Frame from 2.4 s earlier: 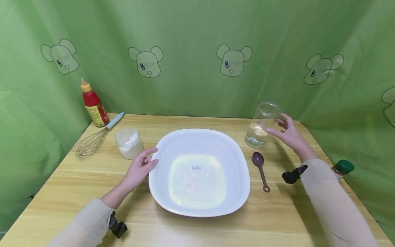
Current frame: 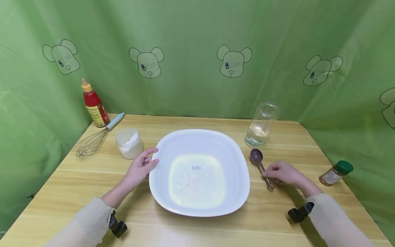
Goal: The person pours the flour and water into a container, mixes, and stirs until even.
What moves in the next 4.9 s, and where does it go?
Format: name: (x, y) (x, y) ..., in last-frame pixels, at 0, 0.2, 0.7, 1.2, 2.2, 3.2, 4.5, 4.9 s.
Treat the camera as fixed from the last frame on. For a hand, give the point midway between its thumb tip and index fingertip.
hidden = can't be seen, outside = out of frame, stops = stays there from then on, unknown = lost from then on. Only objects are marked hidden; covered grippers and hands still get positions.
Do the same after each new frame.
dark brown plastic measuring spoon: (261, 167) (264, 161) (258, 141) (237, 140) (210, 162) (208, 166) (205, 173) (205, 172)
right hand: (273, 175) (276, 168) (273, 151) (256, 147) (228, 159) (223, 165) (222, 163) (220, 163)

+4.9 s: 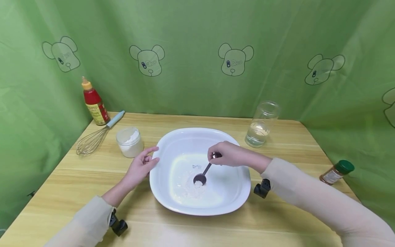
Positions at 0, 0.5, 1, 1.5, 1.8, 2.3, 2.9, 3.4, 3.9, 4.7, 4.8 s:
dark brown plastic measuring spoon: (206, 172) (208, 171) (197, 184) (198, 162) (186, 180) (207, 169) (214, 160) (211, 171) (223, 160) (204, 170) (202, 179)
right hand: (220, 162) (227, 161) (218, 173) (216, 157) (207, 171) (227, 162) (232, 160) (231, 164) (241, 160) (225, 168) (224, 173)

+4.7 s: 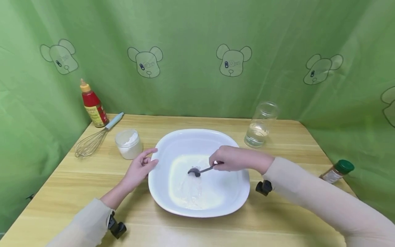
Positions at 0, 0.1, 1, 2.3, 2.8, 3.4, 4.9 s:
dark brown plastic measuring spoon: (202, 171) (201, 180) (208, 177) (197, 175) (187, 190) (199, 174) (202, 181)
right hand: (224, 169) (223, 174) (228, 169) (217, 169) (208, 178) (221, 170) (223, 171)

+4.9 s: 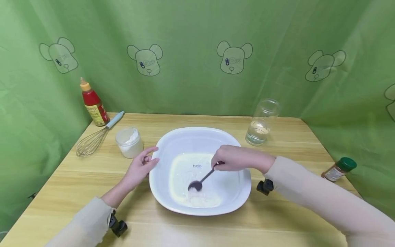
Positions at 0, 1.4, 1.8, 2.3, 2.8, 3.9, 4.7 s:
dark brown plastic measuring spoon: (203, 179) (211, 153) (218, 160) (214, 162) (212, 163) (203, 165) (196, 174)
right hand: (224, 169) (231, 150) (238, 153) (236, 156) (233, 157) (224, 161) (218, 165)

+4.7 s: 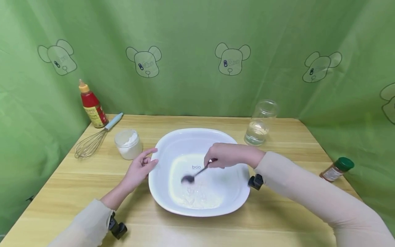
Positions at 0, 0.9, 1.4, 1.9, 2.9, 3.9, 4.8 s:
dark brown plastic measuring spoon: (196, 175) (186, 164) (205, 181) (205, 190) (208, 165) (210, 166) (201, 177)
right hand: (217, 166) (207, 161) (224, 165) (227, 176) (232, 162) (235, 162) (226, 171)

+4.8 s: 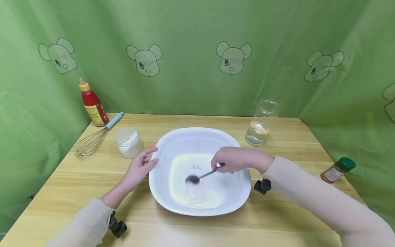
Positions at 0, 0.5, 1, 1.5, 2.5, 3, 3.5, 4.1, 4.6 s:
dark brown plastic measuring spoon: (201, 176) (209, 181) (225, 177) (216, 190) (189, 183) (197, 177) (215, 173) (206, 191) (199, 185)
right hand: (227, 170) (235, 172) (244, 164) (233, 174) (208, 173) (217, 166) (229, 164) (222, 177) (217, 175)

